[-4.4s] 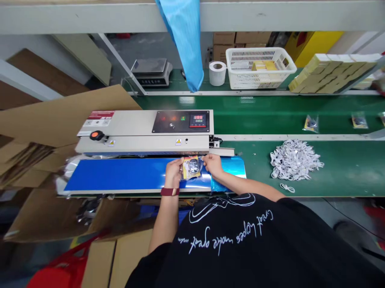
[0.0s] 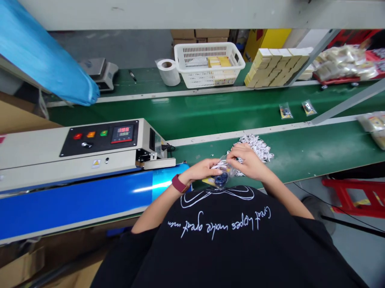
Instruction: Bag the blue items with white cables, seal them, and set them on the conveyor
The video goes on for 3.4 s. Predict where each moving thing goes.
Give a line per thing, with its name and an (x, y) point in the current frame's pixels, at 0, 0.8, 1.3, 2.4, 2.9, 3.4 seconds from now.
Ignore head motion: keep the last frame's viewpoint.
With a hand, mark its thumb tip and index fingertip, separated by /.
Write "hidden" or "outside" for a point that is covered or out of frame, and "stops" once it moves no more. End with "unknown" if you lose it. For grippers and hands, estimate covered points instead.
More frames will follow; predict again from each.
clear bag with blue item and yellow card: (218, 176) (214, 179) (208, 176) (163, 193) (147, 185) (105, 196)
coiled white cable: (221, 166) (213, 171) (203, 181) (157, 198) (140, 187) (95, 198)
left hand: (223, 173)/(228, 169) (220, 175)/(224, 170) (208, 172)/(205, 167) (150, 187)/(152, 194) (140, 173)/(141, 177) unknown
right hand: (228, 160)/(230, 165) (222, 181)/(214, 168) (218, 169)/(221, 169) (175, 181)/(178, 186) (158, 173)/(161, 179) (119, 186)/(124, 190)

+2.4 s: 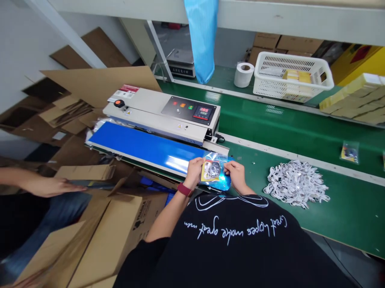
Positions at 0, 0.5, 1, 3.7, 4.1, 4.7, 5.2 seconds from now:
clear bag with blue item and yellow card: (213, 170) (201, 157) (173, 149) hidden hidden hidden hidden
clear bag with blue item and yellow card: (350, 152) (350, 152) (350, 152) (284, 178) (282, 179) (285, 182) (290, 190)
coiled white cable: (207, 170) (195, 156) (167, 148) hidden hidden hidden hidden
coiled white cable: hidden hidden hidden (310, 202) outside outside (346, 180)
left hand: (207, 159)/(204, 165) (199, 145)/(198, 148) unknown
right hand: (226, 165)/(226, 171) (212, 152)/(212, 158) (183, 148)/(184, 152) (309, 196)/(309, 198) outside outside (370, 187)/(363, 188)

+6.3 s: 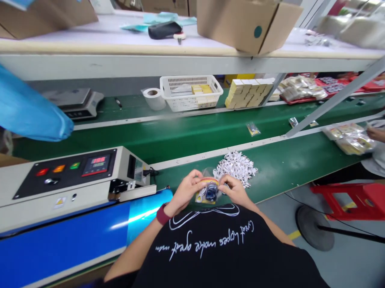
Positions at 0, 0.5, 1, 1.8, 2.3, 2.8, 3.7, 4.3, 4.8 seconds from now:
clear bag with blue item and yellow card: (209, 190) (193, 204) (142, 227) (99, 233) (36, 255) (36, 255) hidden hidden hidden
clear bag with blue item and yellow card: (253, 129) (253, 129) (253, 129) (253, 129) (253, 129) (253, 129) (253, 129) (253, 129) (223, 139)
coiled white cable: (202, 193) (187, 206) (142, 227) (99, 232) hidden hidden hidden hidden hidden
left hand: (208, 183)/(202, 180) (187, 198)/(187, 198) (137, 217)/(138, 223) (104, 215)/(106, 216) unknown
right hand: (218, 187)/(221, 188) (203, 200)/(206, 201) (163, 208)/(167, 213) (119, 212)/(125, 217) (74, 248)/(82, 247) (77, 262)/(88, 261) (227, 198)/(227, 201) (236, 181)/(236, 183) unknown

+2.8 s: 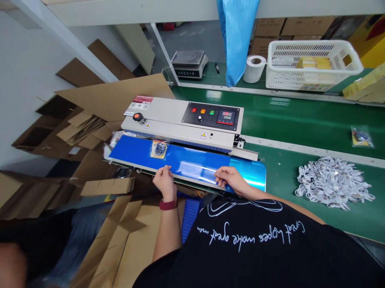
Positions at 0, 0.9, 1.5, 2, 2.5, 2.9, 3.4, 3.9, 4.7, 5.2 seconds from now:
clear bag with blue item and yellow card: (362, 137) (362, 137) (362, 137) (310, 133) (291, 127) (305, 144) (309, 164) (295, 167) (246, 172) (224, 162)
coiled white cable: hidden hidden hidden hidden (346, 184) outside (378, 158) (321, 165) (243, 175) (219, 161)
left hand: (169, 166)/(171, 168) (296, 163)/(294, 166) unknown
right hand: (215, 174)/(216, 177) (322, 199)/(317, 202) (333, 188)/(330, 190) unknown

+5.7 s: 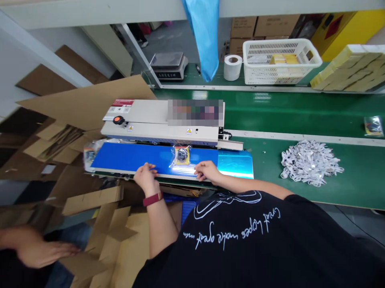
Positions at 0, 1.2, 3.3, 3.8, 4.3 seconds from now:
clear bag with blue item and yellow card: (182, 155) (182, 155) hidden (27, 152) (134, 157)
coiled white cable: hidden hidden hidden (23, 159) (120, 159)
left hand: (151, 162)/(152, 165) (150, 169)/(154, 173) unknown
right hand: (194, 168)/(195, 169) (204, 174)/(208, 178) unknown

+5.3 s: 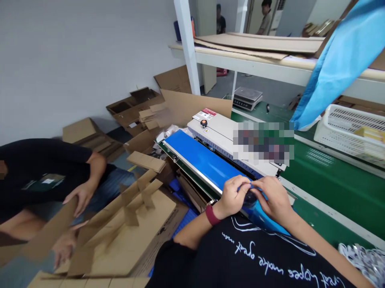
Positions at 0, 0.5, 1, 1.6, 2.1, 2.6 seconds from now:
clear bag with blue item and yellow card: (250, 197) (256, 203) (259, 204) (278, 208) (268, 195) (238, 175)
coiled white cable: hidden hidden (248, 203) (270, 202) hidden hidden
left hand: (248, 184)/(251, 188) (255, 194)/(254, 197) (261, 174)/(256, 182) (274, 212)/(269, 207) (265, 196)/(263, 195) (235, 177)/(235, 175)
right hand: (253, 191)/(250, 186) (263, 195)/(264, 199) (278, 192)/(274, 194) (299, 203)/(296, 210) (297, 210)/(290, 214) (293, 214)/(288, 218)

